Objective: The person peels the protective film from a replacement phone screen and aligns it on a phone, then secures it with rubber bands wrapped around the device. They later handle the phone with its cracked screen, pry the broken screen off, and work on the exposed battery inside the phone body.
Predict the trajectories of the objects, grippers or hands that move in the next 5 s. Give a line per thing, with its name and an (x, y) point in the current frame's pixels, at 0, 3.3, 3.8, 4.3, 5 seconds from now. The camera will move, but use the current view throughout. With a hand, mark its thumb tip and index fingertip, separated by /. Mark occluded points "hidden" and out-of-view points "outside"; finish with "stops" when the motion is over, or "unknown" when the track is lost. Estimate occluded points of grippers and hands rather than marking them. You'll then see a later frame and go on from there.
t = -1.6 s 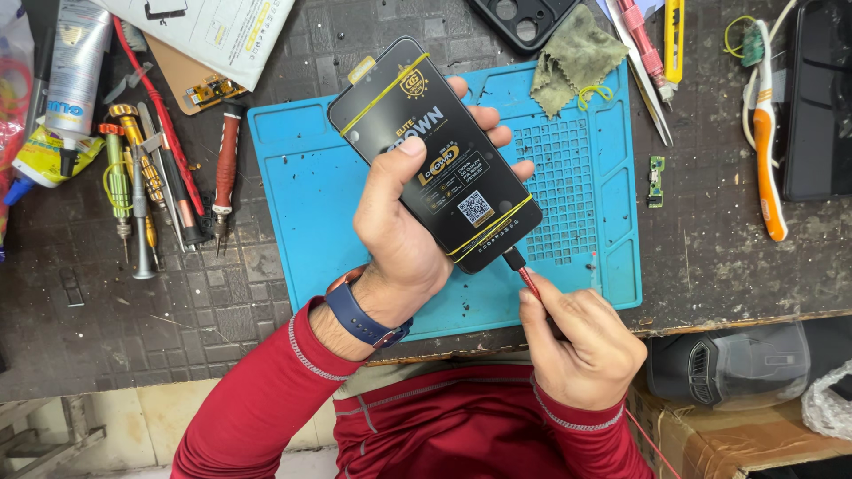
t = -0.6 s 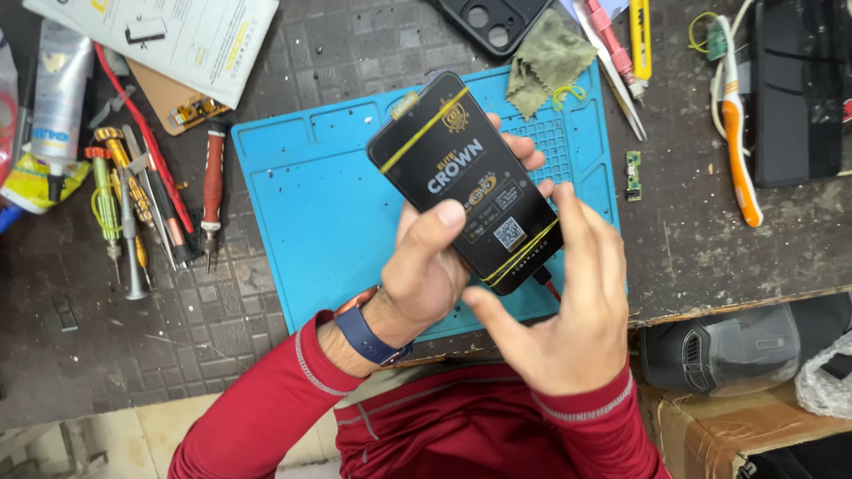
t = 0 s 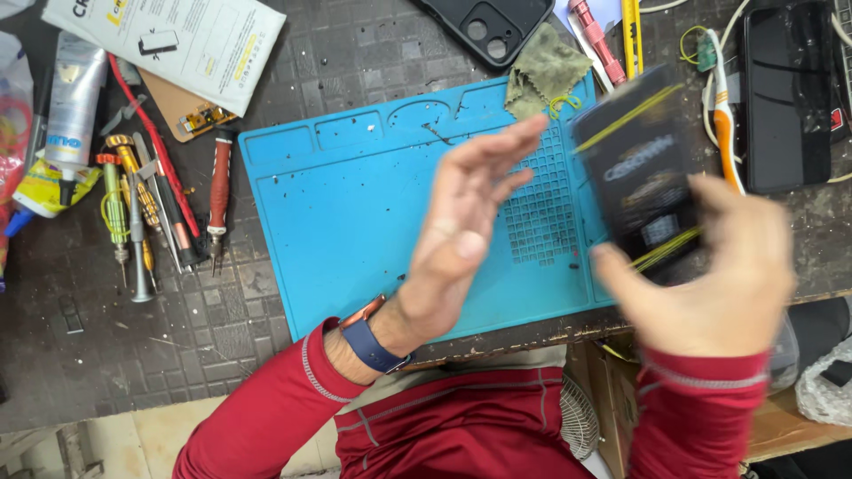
black phone with Crown LCD film and yellow rubber bands: (642, 173) (748, 93) stops
right hand: (610, 251)/(697, 188) (527, 43)/(530, 39) (523, 45)/(528, 42) (596, 10)/(592, 33) (489, 160)/(470, 117)

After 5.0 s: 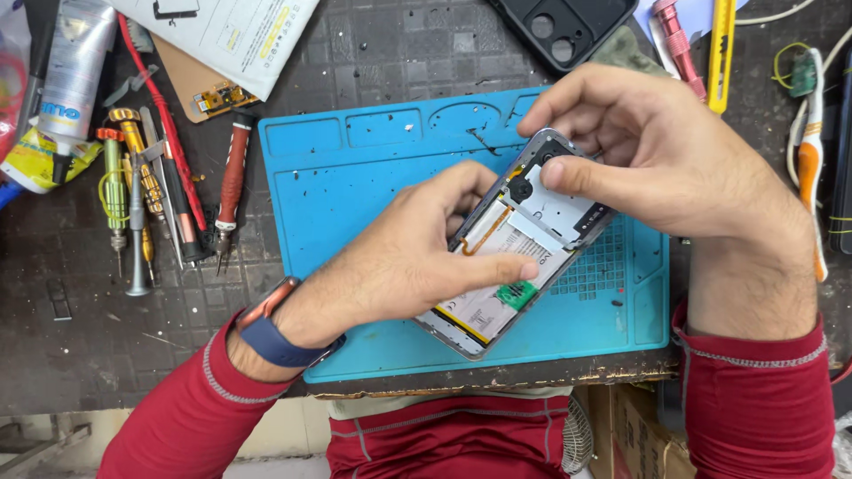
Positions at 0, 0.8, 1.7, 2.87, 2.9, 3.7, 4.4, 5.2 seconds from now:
purple phone with cracked screen and exposed battery: (513, 243) (507, 203) (466, 179) (481, 170) (480, 175) (449, 170) (460, 193) (455, 169)
left hand: (532, 277)/(511, 212) (493, 184)/(510, 191) (455, 207)/(468, 161) (409, 219)/(381, 19) (428, 235)/(388, 28) (444, 201)/(438, 90) (456, 253)/(442, 119) (484, 243)/(425, 101)
right hand: (549, 185)/(531, 131) (531, 181)/(566, 83) (490, 196)/(501, 176) (504, 196)/(531, 169) (501, 201)/(537, 172) (549, 222)/(529, 179) (544, 221)/(516, 198) (507, 203)/(503, 170)

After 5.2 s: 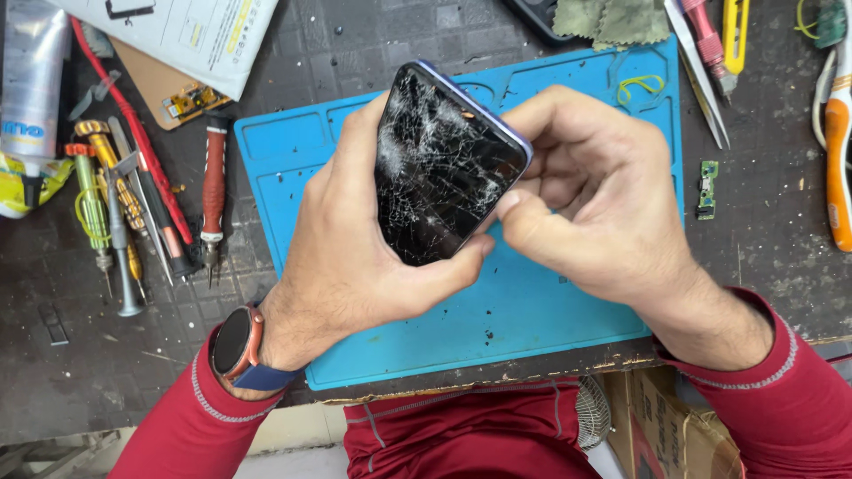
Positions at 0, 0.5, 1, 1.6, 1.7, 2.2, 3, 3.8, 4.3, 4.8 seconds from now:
purple phone with cracked screen and exposed battery: (446, 162) (444, 164) (428, 207) (441, 218) (438, 222) (435, 216) (424, 218) (406, 172) (426, 207) (432, 207)
small green circuit board: (707, 189) (707, 189) (707, 189) (705, 181) (703, 177) (681, 105) (528, 206) (537, 192) (508, 217) (506, 218)
left hand: (483, 241)/(406, 89) (471, 246)/(383, 99) (366, 157)/(475, 141) (401, 152)/(479, 166) (425, 167)/(439, 161) (473, 257)/(416, 119) (465, 255)/(441, 148) (458, 210)/(392, 86) (457, 189)/(405, 110) (459, 199)/(406, 119)
right hand: (507, 195)/(500, 158) (493, 221)/(490, 154) (708, 180)/(751, 178) (717, 157)/(733, 153) (724, 149)/(737, 148) (715, 80)/(707, 86) (549, 190)/(505, 178) (491, 206)/(470, 185) (466, 236)/(478, 234) (463, 264)/(429, 179)

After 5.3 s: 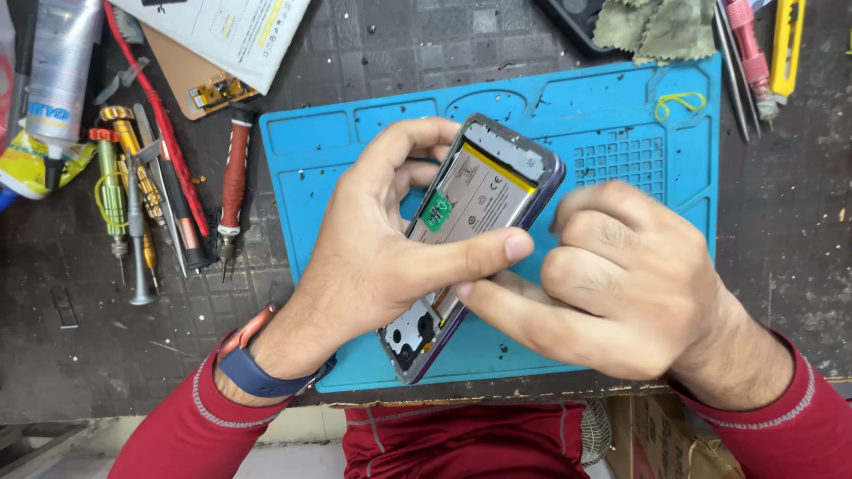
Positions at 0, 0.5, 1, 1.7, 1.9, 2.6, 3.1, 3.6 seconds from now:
purple phone with cracked screen and exposed battery: (463, 239) (525, 180) (530, 158) (515, 160) (522, 158) (418, 170) (412, 165) (418, 167)
small green circuit board: (561, 227) (586, 218) (617, 206) (629, 201) (631, 202) (558, 276) (521, 314) (522, 309)
left hand: (513, 248)/(470, 134) (401, 223)/(430, 103) (542, 302)/(453, 82) (525, 285)/(434, 98) (525, 287)/(435, 89) (439, 243)/(424, 86) (299, 116)/(463, 90) (298, 124)/(470, 108)
right hand: (513, 293)/(479, 283) (526, 249)/(582, 220) (546, 221)/(541, 118) (558, 217)/(558, 208) (565, 204)/(565, 209) (485, 288)/(494, 228) (469, 288)/(472, 255) (465, 293)/(471, 254)

